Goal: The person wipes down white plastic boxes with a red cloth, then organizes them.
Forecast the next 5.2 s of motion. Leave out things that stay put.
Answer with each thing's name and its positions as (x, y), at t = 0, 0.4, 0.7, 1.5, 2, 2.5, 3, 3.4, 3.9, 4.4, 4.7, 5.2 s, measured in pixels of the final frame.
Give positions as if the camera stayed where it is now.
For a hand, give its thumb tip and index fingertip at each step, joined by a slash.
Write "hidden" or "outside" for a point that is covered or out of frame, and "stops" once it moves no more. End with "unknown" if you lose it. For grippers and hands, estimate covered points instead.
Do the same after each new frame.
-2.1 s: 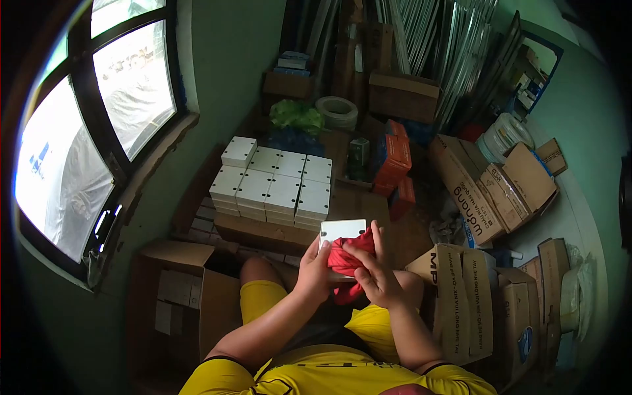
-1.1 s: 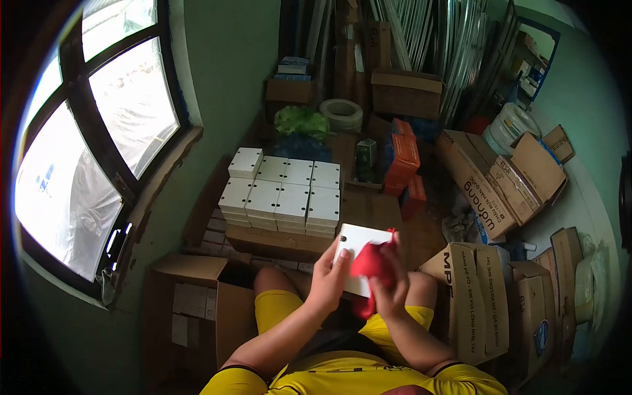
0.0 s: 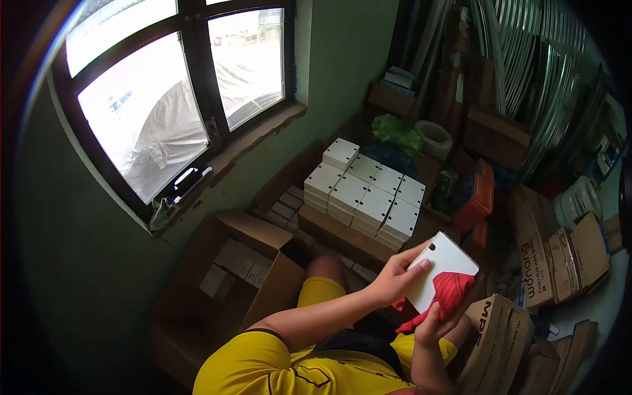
red cloth: (447, 292) (441, 293) (446, 290) (463, 295) (472, 292) (467, 276) (462, 257) (461, 266) (469, 256) (447, 270) (441, 266) (466, 248)
white plastic box: (439, 272) (409, 302) (408, 306) (426, 303) (442, 269) (439, 285) (441, 297) (439, 300) (439, 304) (439, 297) (440, 293) (437, 300)
left hand: (431, 264)/(437, 242) (421, 296)/(434, 279) (421, 298)/(441, 261) (431, 266)/(432, 232) (421, 250)/(438, 252) (441, 282)/(437, 274) (439, 281)/(442, 282) (435, 264)/(441, 262) (429, 264)/(434, 263) (420, 253)/(424, 242) (427, 263)/(428, 269) (425, 269)/(428, 269)
right hand: (438, 306)/(479, 279) (433, 307)/(454, 264) (443, 298)/(456, 270) (454, 297)/(471, 276) (473, 287)/(478, 272) (461, 283)/(479, 257) (468, 276)/(472, 259) (431, 286)/(462, 260) (445, 274)/(466, 249) (431, 287)/(450, 255) (453, 268)/(445, 261) (450, 267)/(462, 248)

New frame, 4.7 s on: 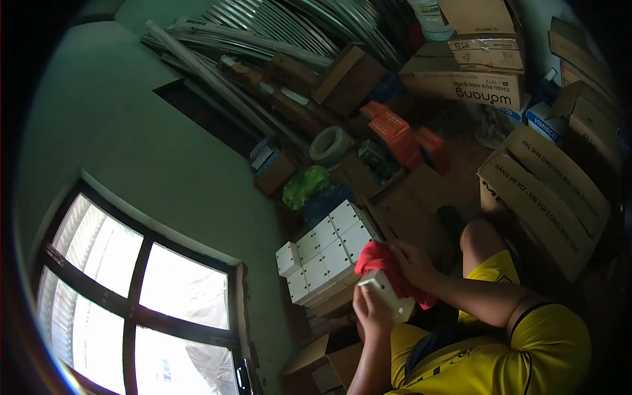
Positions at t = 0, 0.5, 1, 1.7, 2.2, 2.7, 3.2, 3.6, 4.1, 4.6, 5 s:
red cloth: (383, 264) (364, 247) (375, 259) (367, 229) (364, 220) (365, 219) (369, 221) (374, 220) (370, 223) (389, 227) (400, 231)
white plastic box: (387, 296) (392, 302) (356, 284) (302, 254) (299, 240) (301, 243) stops
left hand: (363, 284)/(376, 280) (367, 289)/(376, 279) (324, 288)/(322, 279) (315, 255)/(287, 248) (308, 241)/(287, 236) (311, 241)/(292, 238) (312, 241)/(293, 238) (311, 239)/(290, 237) (274, 325)/(256, 326) outside outside
right hand: (391, 253)/(384, 253) (368, 276)/(364, 250) (366, 276)/(356, 258) (362, 206)/(359, 207) (360, 195)/(355, 197) (362, 192)/(357, 198) (365, 195)/(359, 200) (369, 192)/(364, 198) (368, 191)/(357, 205) (381, 199)/(372, 204) (399, 203)/(383, 218)

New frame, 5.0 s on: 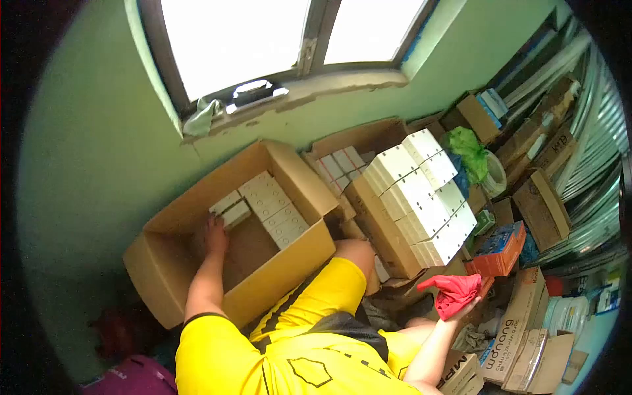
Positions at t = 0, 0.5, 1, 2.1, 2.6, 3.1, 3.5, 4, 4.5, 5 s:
red cloth: (455, 292) (453, 288) (465, 285) (486, 263) (491, 270) (485, 274) (470, 268) (477, 266) (461, 263) (460, 274)
white plastic box: hidden hidden hidden (487, 243) (474, 269) (474, 276) (467, 261) (472, 272) (473, 269) (464, 259)
left hand: (225, 233)/(220, 220) (220, 221)/(216, 211) (223, 216)/(218, 211) (481, 258)/(477, 215) (479, 270)/(474, 237) (480, 276)/(477, 239) (476, 265)/(460, 227) (478, 268)/(470, 237) (481, 272)/(468, 234) (471, 254)/(459, 225)
right hand: (481, 297)/(469, 277) (481, 291)/(472, 277) (487, 292)/(482, 275) (490, 267)/(482, 251) (494, 278)/(488, 261) (492, 279)/(487, 261) (488, 271)/(480, 260) (482, 275)/(473, 255) (470, 265)/(463, 255) (476, 270)/(469, 258)

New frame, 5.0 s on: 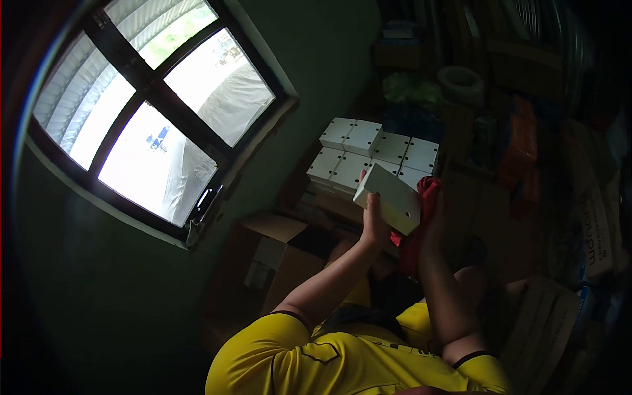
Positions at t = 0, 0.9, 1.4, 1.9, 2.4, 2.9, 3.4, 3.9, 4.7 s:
red cloth: (427, 209) (409, 216) (430, 189) (406, 210) (424, 208) (428, 207) (432, 205) (405, 216) (413, 215)
white plastic box: (388, 198) (375, 184) (400, 196) (368, 185) (390, 212) (398, 188) (401, 211) (373, 201) (378, 205)
left hand: (370, 193)/(366, 175) (399, 198)/(351, 171) (395, 207)/(365, 178) (372, 206)/(350, 180) (373, 218)/(362, 188) (375, 180)/(375, 169) (400, 199)/(393, 174) (365, 194)/(352, 175) (366, 197)/(355, 181)
right hand: (439, 194)/(428, 187) (426, 200)/(422, 192) (443, 193)/(431, 181) (428, 209)/(417, 195) (442, 200)/(412, 187) (432, 189)/(441, 179) (434, 200)/(433, 182) (404, 204)/(405, 190) (431, 200)/(416, 187)

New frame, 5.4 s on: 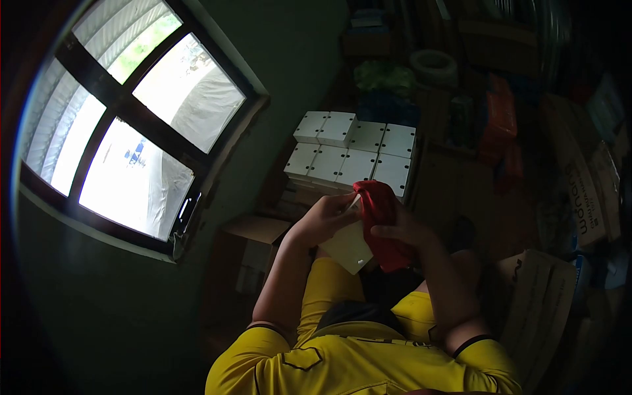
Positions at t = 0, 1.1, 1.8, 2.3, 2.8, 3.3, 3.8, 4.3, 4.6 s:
red cloth: (380, 219) (399, 219) (418, 180) (421, 189) (408, 191) (383, 198) (437, 183) (445, 186) (445, 185)
white plastic box: (350, 240) (367, 202) (387, 233) (371, 205) (354, 176) (369, 172) (373, 115) (373, 123) (371, 125)
left hand: (364, 213)/(365, 203) (354, 186)/(356, 177) (377, 199)/(378, 199) (387, 191)/(388, 185) (321, 155)/(335, 151) (354, 178)/(375, 179) (381, 132)/(369, 104) (381, 137)/(372, 111) (379, 137)/(371, 112)
right hand: (372, 231)/(369, 191) (399, 192)/(391, 179) (394, 198)/(412, 174) (381, 215)/(394, 190) (411, 184)/(402, 165) (378, 210)/(381, 184) (458, 159)/(454, 151) (469, 159)/(465, 154) (468, 159)/(464, 154)

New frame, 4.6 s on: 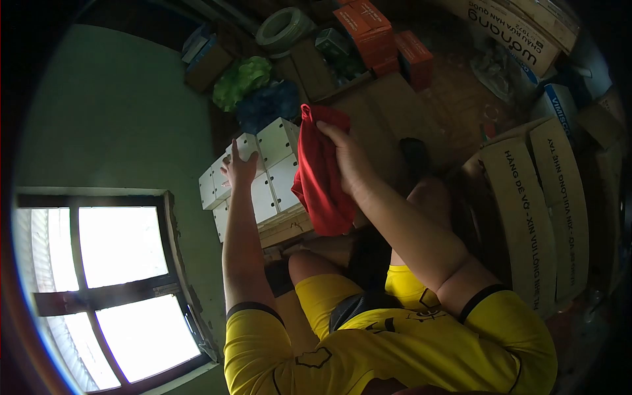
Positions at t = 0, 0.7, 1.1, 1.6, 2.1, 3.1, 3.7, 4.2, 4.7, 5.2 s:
red cloth: (321, 172) (314, 173) (311, 172) (318, 175) (330, 177) (270, 263) (282, 251) (285, 218) (256, 265) (289, 223)
white plastic box: hidden hidden hidden (280, 326) (285, 328) (223, 344) (240, 241) (248, 227) (250, 247) (255, 248)
left hand: (256, 154)/(234, 140) (244, 150)/(219, 142) (206, 283)/(189, 286) (280, 336)/(272, 337) (289, 334)/(277, 334) (237, 355)/(224, 355) (246, 280)/(231, 270) (233, 261)/(241, 237) (237, 273)/(249, 253) (235, 268)/(245, 257)
right hand: (320, 126)/(318, 119) (312, 128)/(307, 125) (306, 124)/(293, 125) (317, 135)/(300, 146) (324, 145)/(316, 135) (265, 228)/(250, 235) (264, 231)/(257, 214) (270, 231)/(268, 194) (256, 282)/(249, 228) (275, 197)/(275, 184)

